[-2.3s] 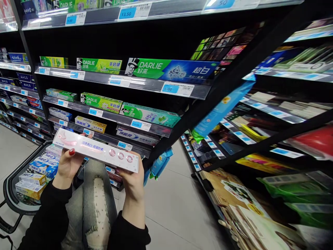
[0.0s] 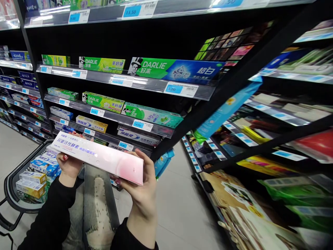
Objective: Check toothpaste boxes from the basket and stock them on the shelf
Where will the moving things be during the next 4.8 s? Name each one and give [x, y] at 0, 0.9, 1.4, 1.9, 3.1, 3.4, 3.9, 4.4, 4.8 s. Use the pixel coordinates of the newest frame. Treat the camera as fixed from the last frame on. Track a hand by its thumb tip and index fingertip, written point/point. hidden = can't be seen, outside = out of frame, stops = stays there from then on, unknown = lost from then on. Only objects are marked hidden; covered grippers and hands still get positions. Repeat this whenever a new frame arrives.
white and pink toothpaste box: [96, 158] [100, 152] [70, 152] [57, 152] [52, 150] stops
white and pink toothpaste box: [138, 136] [138, 136] [138, 136] [138, 136] [143, 135] [129, 135] [116, 158] [115, 168] [109, 153]
left hand: [67, 154]/[71, 135] [75, 149]/[79, 133] unknown
right hand: [116, 176]/[134, 151] [116, 169]/[132, 151] [85, 169]/[88, 158] [87, 166]/[86, 162] [91, 159]/[87, 158] [91, 160]/[89, 157] [149, 169]/[145, 153] [146, 184]/[156, 165] [135, 174]/[144, 156]

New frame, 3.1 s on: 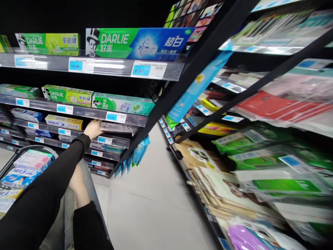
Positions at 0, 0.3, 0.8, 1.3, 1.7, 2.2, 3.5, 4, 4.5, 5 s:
white and pink toothpaste box: [117, 127] [100, 132] [71, 177] [63, 201] [63, 173] [58, 178] [66, 185] [67, 172] [65, 187] [62, 202]
left hand: [104, 131]/[103, 122] [89, 139]/[87, 130] [25, 195]/[9, 162] [3, 193]/[12, 159] [14, 185]/[14, 153] [19, 206]/outside [13, 194]/[14, 155] [22, 189]/[14, 153] [16, 211]/outside [9, 209]/outside
right hand: [67, 166]/[63, 165] [66, 167]/[63, 164] [114, 181]/[112, 155] [100, 221]/[116, 183] [94, 198]/[109, 163] [97, 184]/[105, 156] [94, 211]/[116, 175] [100, 186]/[113, 161] [110, 192]/[115, 165] [108, 213]/[122, 178]

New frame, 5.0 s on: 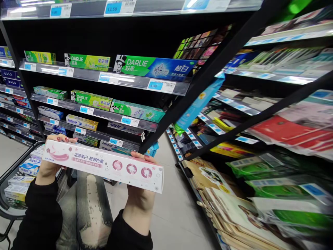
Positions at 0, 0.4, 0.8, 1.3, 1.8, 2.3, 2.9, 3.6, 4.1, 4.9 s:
white and pink toothpaste box: [101, 165] [102, 162] [101, 150] [100, 150] [100, 151] [102, 150] [104, 163] [97, 154] [84, 169] [98, 149]
left hand: [67, 163]/[59, 142] [68, 158]/[59, 138] [73, 147]/[67, 132] [77, 139]/[74, 134] [74, 140]/[72, 133] [82, 160]/[75, 130] [100, 171]/[105, 150] [68, 158]/[64, 136] [63, 150]/[66, 141] [72, 139]/[75, 137]
right hand: [134, 176]/[144, 158] [130, 174]/[138, 156] [124, 160]/[131, 150] [129, 152]/[127, 148] [128, 158]/[133, 145] [132, 152]/[129, 151] [114, 151]/[110, 151] [119, 170]/[131, 147] [90, 186]/[102, 160] [121, 150]/[122, 148]

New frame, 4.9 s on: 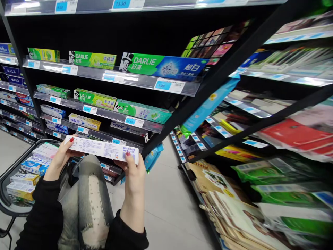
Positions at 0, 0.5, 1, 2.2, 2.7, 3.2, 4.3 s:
white and pink toothpaste box: [102, 149] [109, 151] [102, 144] [106, 149] [107, 148] [105, 150] [110, 153]
left hand: [75, 139]/[78, 137] [80, 141]/[81, 135] [69, 138]/[71, 134] [62, 139]/[67, 134] [62, 138]/[68, 133] [63, 139]/[69, 134] [76, 136]/[78, 139]
right hand: [126, 151]/[126, 149] [140, 153]/[133, 151] [139, 140]/[126, 136] unknown

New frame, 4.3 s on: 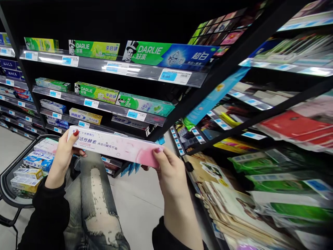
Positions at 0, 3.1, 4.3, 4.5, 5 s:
white and pink toothpaste box: [114, 147] [48, 149] stops
white and pink toothpaste box: [130, 123] hidden [130, 166] [130, 168] [111, 165]
left hand: [80, 130]/[80, 133] [80, 150]/[78, 152] [87, 170]/[78, 142] [85, 173]/[77, 144] [77, 162]/[72, 139]

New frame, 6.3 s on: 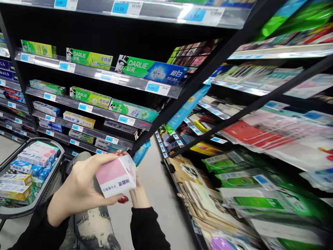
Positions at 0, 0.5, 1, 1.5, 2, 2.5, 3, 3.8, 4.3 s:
white and pink toothpaste box: [117, 175] [111, 150] [115, 149] [113, 150] [109, 151] [98, 159] [110, 144] [109, 145] [112, 167]
left hand: [120, 194]/[121, 156] [94, 147]/[83, 131] [84, 136]/[82, 136] [87, 136]/[85, 134] [75, 131]/[81, 132] [75, 133]/[87, 136] [75, 136]/[78, 127] [81, 135]/[81, 138] [126, 183]/[107, 148]
right hand: [130, 163]/[119, 152] [140, 162]/[134, 147] [147, 159]/[140, 149] [146, 153]/[137, 154] [134, 169]/[139, 149] [93, 176]/[118, 149] [146, 150]/[142, 137] [148, 143]/[136, 156] unknown

